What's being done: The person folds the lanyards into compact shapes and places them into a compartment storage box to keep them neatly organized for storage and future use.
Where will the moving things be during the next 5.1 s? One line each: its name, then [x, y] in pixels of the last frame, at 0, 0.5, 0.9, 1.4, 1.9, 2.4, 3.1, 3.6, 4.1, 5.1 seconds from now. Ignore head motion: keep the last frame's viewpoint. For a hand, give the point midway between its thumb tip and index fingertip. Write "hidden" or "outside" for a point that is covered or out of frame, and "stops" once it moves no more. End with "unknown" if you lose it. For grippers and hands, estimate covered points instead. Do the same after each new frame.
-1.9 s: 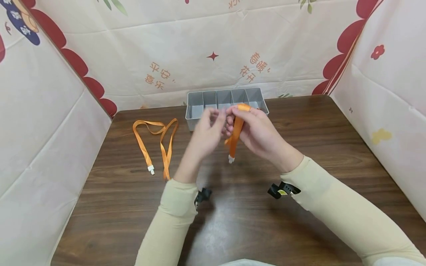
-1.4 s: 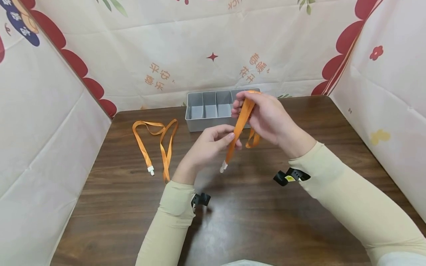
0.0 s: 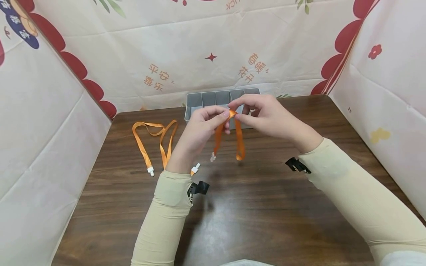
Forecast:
orange lanyard with white clip: [231, 122] [227, 125] [222, 121] [218, 117] [219, 120] [223, 119] [220, 115] [221, 110] [217, 106] [212, 103]
left hand: [238, 115] [238, 116] [236, 104] [230, 95] [230, 92] [233, 91] [234, 83] [229, 77] [223, 70] [209, 66]
right hand: [238, 114] [236, 110] [230, 112] [230, 106] [226, 105] [227, 104] [222, 118] [224, 129] [227, 136] [230, 133]

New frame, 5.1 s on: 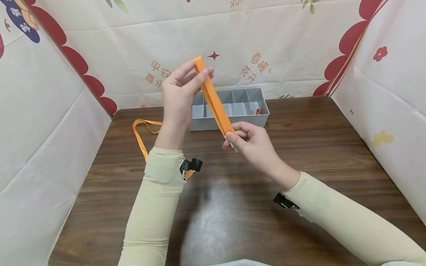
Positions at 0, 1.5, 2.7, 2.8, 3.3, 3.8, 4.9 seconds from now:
orange lanyard with white clip: [214, 102] [235, 118] [238, 125] [236, 122] [231, 118] [230, 121] [231, 122]
left hand: [213, 64] [238, 111] [235, 111] [230, 101] [243, 122] [244, 119] [240, 127]
right hand: [232, 133] [244, 130] [253, 126] [251, 127] [244, 130] [243, 135] [237, 131]

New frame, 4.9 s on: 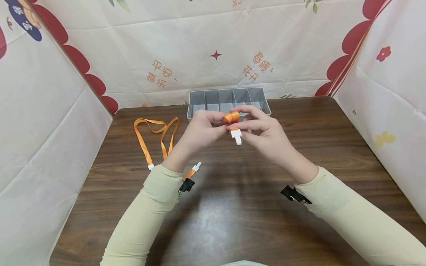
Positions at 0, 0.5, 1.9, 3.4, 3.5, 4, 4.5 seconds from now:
orange lanyard with white clip: [233, 122] [235, 123] [237, 119] [243, 106] [243, 108] stops
left hand: [242, 127] [249, 132] [243, 111] [205, 103] stops
right hand: [239, 130] [243, 124] [242, 115] [251, 101] [249, 101] [247, 102] [246, 104]

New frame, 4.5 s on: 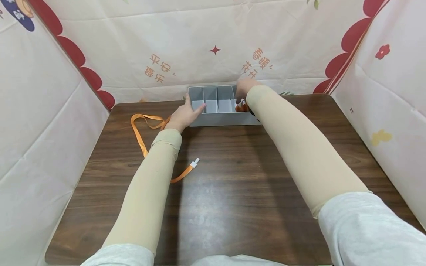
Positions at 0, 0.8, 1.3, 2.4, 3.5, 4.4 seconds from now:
orange lanyard with white clip: [179, 178] [179, 178] [179, 178] [198, 159] [225, 164] [225, 163]
left hand: [202, 98] [200, 97] [189, 109] [184, 151] [199, 158] [187, 163]
right hand: [245, 101] [233, 99] [201, 151] [240, 171] [268, 171] [279, 166]

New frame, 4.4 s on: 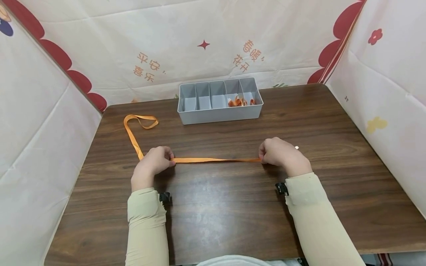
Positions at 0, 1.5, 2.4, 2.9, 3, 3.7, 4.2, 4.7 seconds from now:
orange lanyard with white clip: [220, 160] [223, 162] [217, 161] [215, 147] [216, 143] [214, 143] [216, 136] [217, 125]
left hand: [181, 162] [183, 163] [180, 144] [192, 143] [194, 140] [186, 127] [177, 120] [177, 121]
right hand: [273, 160] [245, 164] [233, 171] [223, 155] [222, 152] [222, 156] [227, 148] [234, 137]

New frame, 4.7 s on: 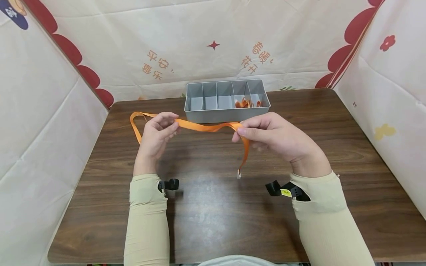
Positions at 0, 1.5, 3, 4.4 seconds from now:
orange lanyard with white clip: [224, 126] [230, 146] [241, 137] [232, 135]
left hand: [185, 120] [184, 129] [238, 134] [241, 128]
right hand: [244, 138] [258, 164] [244, 141] [231, 124]

